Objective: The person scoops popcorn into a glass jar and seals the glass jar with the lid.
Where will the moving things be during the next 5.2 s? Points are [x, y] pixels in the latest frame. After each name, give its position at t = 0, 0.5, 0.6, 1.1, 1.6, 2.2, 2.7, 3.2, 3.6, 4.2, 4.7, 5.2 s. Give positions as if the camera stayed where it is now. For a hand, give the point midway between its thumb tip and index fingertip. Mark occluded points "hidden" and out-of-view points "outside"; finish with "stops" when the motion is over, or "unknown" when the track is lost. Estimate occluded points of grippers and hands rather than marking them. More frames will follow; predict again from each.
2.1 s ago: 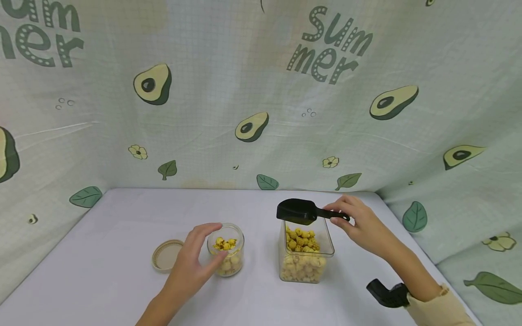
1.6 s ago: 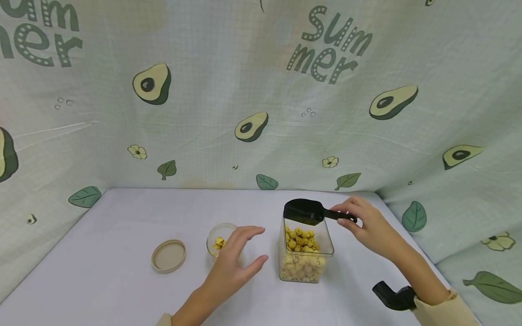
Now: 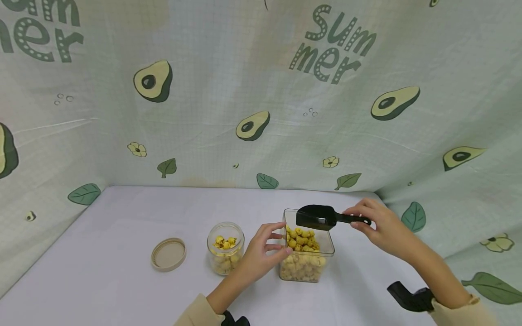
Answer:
black plastic scoop: [325, 217] [326, 222] [325, 223] [319, 228] [320, 237] [319, 241] [313, 246] [309, 247] [311, 243] [314, 242] stops
right hand: [351, 224] [350, 224] [349, 222] [339, 220] [325, 221] [326, 231] [326, 240] [319, 247] [321, 245] [329, 244] [324, 244] [329, 244]

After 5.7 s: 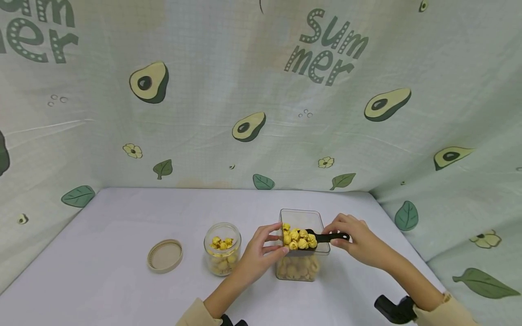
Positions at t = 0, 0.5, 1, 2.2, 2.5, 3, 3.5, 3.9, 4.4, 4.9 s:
black plastic scoop: [315, 239] [316, 239] [318, 239] [320, 237] [320, 236] [321, 231] [320, 229] stops
left hand: [287, 238] [288, 238] [288, 238] [287, 238] [287, 238] [286, 238] [266, 233] [238, 232] [212, 237] [211, 245]
right hand: [330, 242] [331, 242] [334, 242] [339, 240] [340, 239] [341, 235] [339, 232] stops

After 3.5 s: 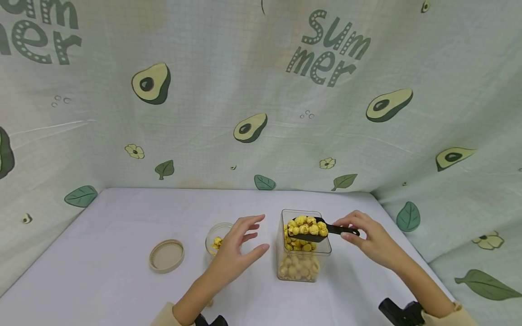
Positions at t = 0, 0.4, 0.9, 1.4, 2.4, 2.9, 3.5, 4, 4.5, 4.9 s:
black plastic scoop: [321, 230] [320, 229] [318, 228] [319, 228] [298, 223] [276, 221] [256, 223] [249, 224] [249, 222] [249, 217]
left hand: [268, 233] [239, 232] [214, 237] [212, 245] stops
right hand: [341, 233] [339, 232] [339, 231] [338, 231] [319, 226] [297, 222] [273, 221] [266, 219] [265, 217] [267, 212]

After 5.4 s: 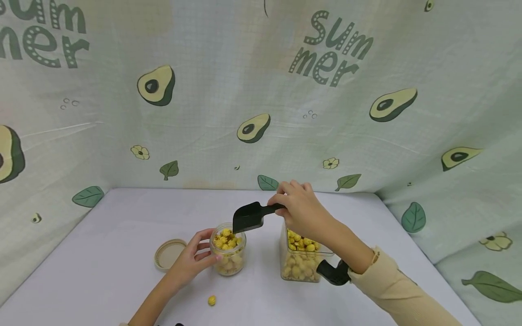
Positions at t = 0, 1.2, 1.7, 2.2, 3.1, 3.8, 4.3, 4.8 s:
black plastic scoop: [254, 216] [285, 207] [299, 207] [313, 209] [320, 223] [316, 230] [313, 230] [308, 229]
left hand: [217, 247] [218, 238] [254, 243] [283, 244] [292, 243] stops
right hand: [274, 212] [308, 209] [324, 211] [337, 214] [344, 224] [336, 230] [335, 228] [328, 230]

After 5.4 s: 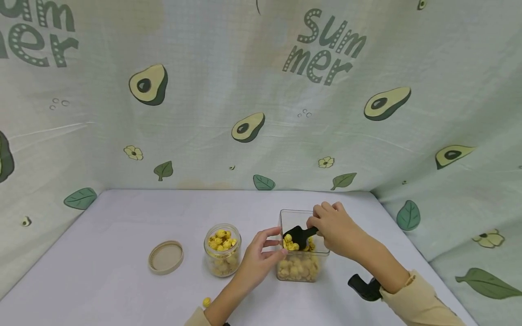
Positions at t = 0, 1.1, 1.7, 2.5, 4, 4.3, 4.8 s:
black plastic scoop: [300, 235] [309, 239] [312, 239] [312, 240] [314, 233] [314, 234] [313, 238]
right hand: [318, 234] [328, 241] [335, 242] [335, 243] [336, 237] [335, 240] [335, 242]

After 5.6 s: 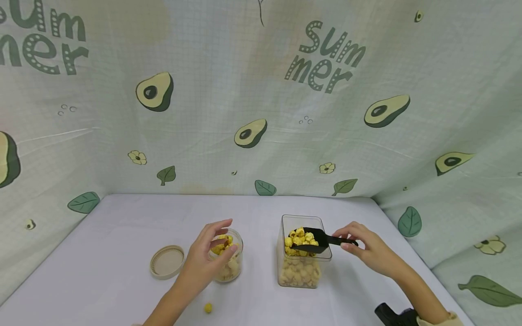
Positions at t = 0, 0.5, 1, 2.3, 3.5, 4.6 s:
black plastic scoop: [318, 240] [316, 243] [316, 242] [291, 226] [249, 229] [234, 234]
left hand: [235, 238] [204, 242] [208, 249] [214, 252] stops
right hand: [341, 244] [337, 247] [337, 247] [311, 230] [267, 225] [255, 230]

